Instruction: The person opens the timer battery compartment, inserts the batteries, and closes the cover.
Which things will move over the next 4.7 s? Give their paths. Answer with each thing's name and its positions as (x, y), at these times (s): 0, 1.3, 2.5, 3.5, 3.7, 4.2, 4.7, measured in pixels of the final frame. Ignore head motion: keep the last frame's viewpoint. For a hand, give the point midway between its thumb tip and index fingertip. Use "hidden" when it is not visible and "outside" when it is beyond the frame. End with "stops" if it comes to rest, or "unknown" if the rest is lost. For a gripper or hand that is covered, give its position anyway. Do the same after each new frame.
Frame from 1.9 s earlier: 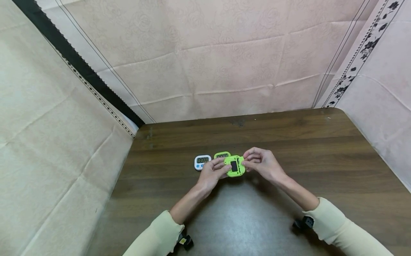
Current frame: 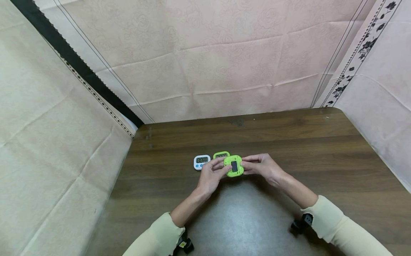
large green digital timer: (234, 166) (234, 167) (236, 167) (234, 164) (231, 166) (220, 170) (219, 175)
left hand: (229, 163) (230, 163) (232, 163) (224, 159) (222, 162) (213, 166) (211, 171)
right hand: (239, 162) (242, 168) (242, 165) (230, 164) (227, 165) (223, 170) (221, 173)

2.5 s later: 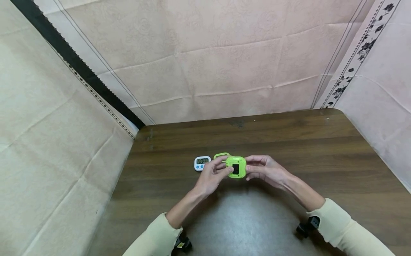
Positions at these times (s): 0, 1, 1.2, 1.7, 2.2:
large green digital timer: (236, 167) (234, 164) (231, 166) (221, 171) (219, 176)
left hand: (233, 164) (224, 160) (222, 162) (213, 167) (211, 171)
right hand: (242, 165) (231, 165) (228, 166) (223, 171) (221, 174)

